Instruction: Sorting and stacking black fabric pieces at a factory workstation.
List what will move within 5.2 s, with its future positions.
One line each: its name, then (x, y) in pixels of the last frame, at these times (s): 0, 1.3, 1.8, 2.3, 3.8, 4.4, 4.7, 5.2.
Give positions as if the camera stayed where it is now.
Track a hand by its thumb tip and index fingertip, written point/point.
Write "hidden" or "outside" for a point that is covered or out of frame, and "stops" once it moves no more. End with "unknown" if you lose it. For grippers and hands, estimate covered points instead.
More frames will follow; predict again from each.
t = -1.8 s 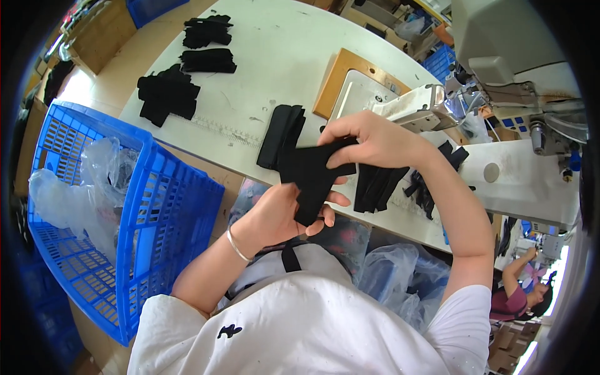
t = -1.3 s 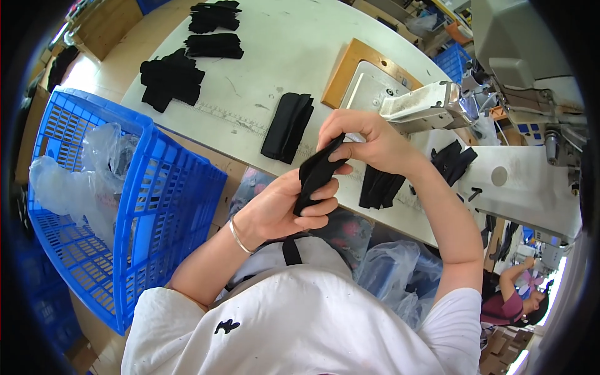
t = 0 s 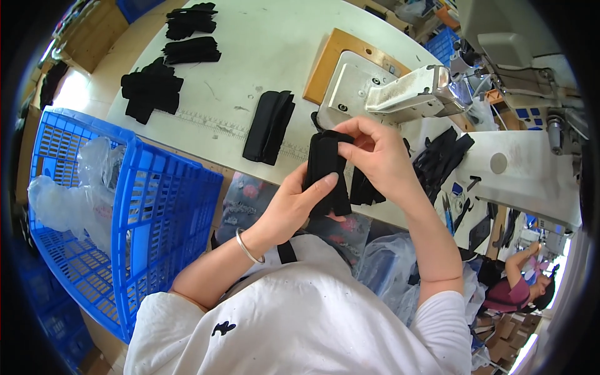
bundle of black fabric pieces: (327, 172) (323, 180) (225, 166) (234, 162) (285, 187) (227, 169) (301, 187) (326, 198)
small stack of black fabric pieces: (268, 127) (268, 127) (272, 130) (284, 135) (280, 127) (301, 163) hidden hidden
left hand: (329, 172)/(336, 167) (318, 171)/(345, 179) (209, 162)/(248, 161) (235, 160)/(253, 153) (291, 191)/(305, 191) (229, 166)/(250, 156) (314, 204)/(324, 188) (335, 221)/(337, 207)
right hand: (338, 146)/(339, 137) (332, 153)/(338, 142) (269, 99)/(286, 83) (269, 111)/(278, 97) (295, 152)/(287, 138) (319, 145)/(315, 137) (330, 172)/(322, 165) (394, 122)/(387, 117)

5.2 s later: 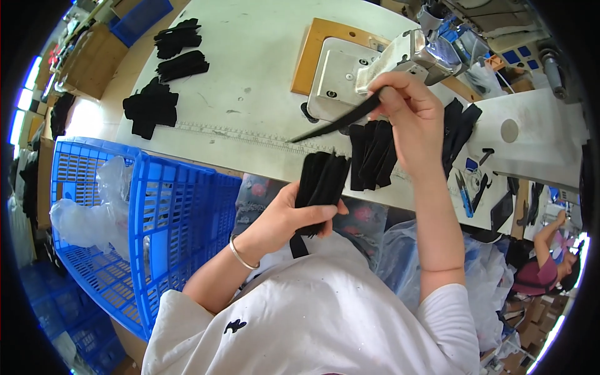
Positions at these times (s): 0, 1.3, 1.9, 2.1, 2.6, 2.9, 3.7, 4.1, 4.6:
bundle of black fabric pieces: (322, 187) (336, 177) (337, 181) (336, 182) (336, 180) (334, 177) (326, 171) stops
left hand: (331, 209)/(336, 196) (338, 183)/(339, 171) (325, 173)/(341, 175) (326, 175)/(341, 172) (324, 177)/(335, 169) (319, 177)/(333, 163) (316, 170)/(324, 159) (325, 172)/(324, 156) (314, 169)/(323, 157)
right hand: (374, 97)/(364, 93) (339, 156)/(339, 128) (329, 158)/(340, 122) (344, 150)/(346, 119) (337, 151)/(339, 123) (342, 145)/(341, 125) (330, 144)/(331, 128) (328, 141)/(334, 123) (329, 137)/(334, 126)

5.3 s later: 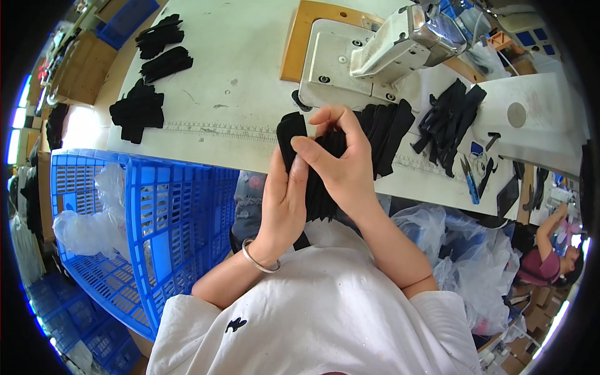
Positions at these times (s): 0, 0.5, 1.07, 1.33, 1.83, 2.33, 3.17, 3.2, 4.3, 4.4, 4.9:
bundle of black fabric pieces: (317, 167) (323, 167) (316, 170) (317, 165) (319, 165) (316, 178) (300, 162) (298, 161) (314, 165) (314, 164) (323, 166)
left hand: (300, 159)/(300, 131) (307, 165)/(308, 145) (291, 161)/(301, 148) (296, 161)/(301, 144) (313, 175)/(313, 159) (335, 202)/(338, 178) (325, 169)/(323, 153) (325, 170)/(322, 152) (328, 190)/(332, 170) (327, 186)/(334, 168) (326, 192)/(335, 181)
right hand: (296, 141)/(313, 123) (301, 140)/(316, 117) (294, 145)/(300, 115) (313, 128)/(311, 112) (299, 131)/(301, 109) (292, 143)/(288, 116) (331, 127)/(322, 91) (332, 135)/(326, 98) (329, 176)/(344, 161) (333, 171)/(345, 156) (329, 183)/(350, 158)

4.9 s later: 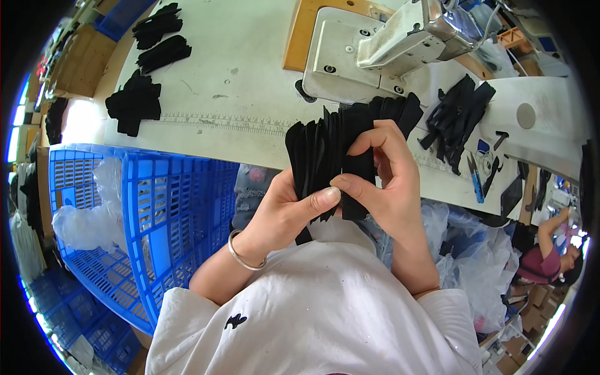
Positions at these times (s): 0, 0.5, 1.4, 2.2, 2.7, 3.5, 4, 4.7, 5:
left hand: (331, 190)/(340, 177) (331, 185)/(338, 166) (340, 184)/(342, 163) (335, 178)/(339, 162) (327, 178)/(343, 158) (318, 166)/(338, 144) (334, 180)/(338, 157) (315, 161)/(341, 156) (324, 165)/(339, 153)
right hand: (334, 180)/(356, 154) (354, 168)/(363, 144) (340, 167)/(350, 143) (341, 162)/(352, 143) (352, 157)/(356, 140) (355, 162)/(362, 153) (335, 165)/(351, 155) (340, 159)/(357, 148) (341, 159)/(356, 148)

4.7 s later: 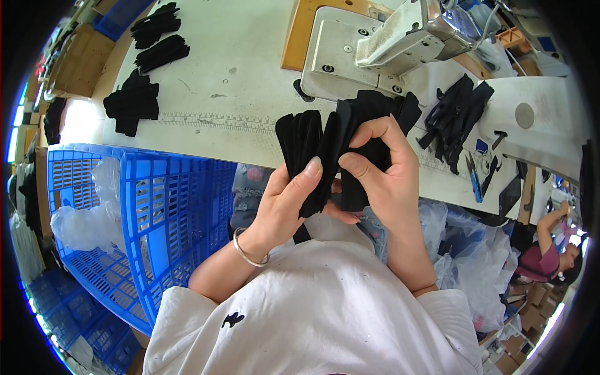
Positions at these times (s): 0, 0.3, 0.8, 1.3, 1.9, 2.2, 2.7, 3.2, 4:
bundle of black fabric pieces: (331, 155) (333, 154) (337, 155) (340, 157) (339, 160) (339, 160) (341, 165) (345, 160) (343, 170)
left hand: (314, 161)/(340, 156) (322, 165)/(338, 152) (323, 171)/(332, 172) (316, 174)/(331, 156) (311, 171)/(330, 148) (316, 171)/(329, 146) (319, 176)/(336, 150) (336, 180)/(332, 140) (325, 190)/(333, 151)
right hand: (339, 158)/(355, 147) (339, 159)/(355, 148) (337, 158)/(355, 145) (337, 157)/(344, 153) (328, 161)/(340, 150) (324, 162)/(340, 149) (332, 160)/(341, 153) (338, 156)/(358, 138) (335, 165)/(342, 155)

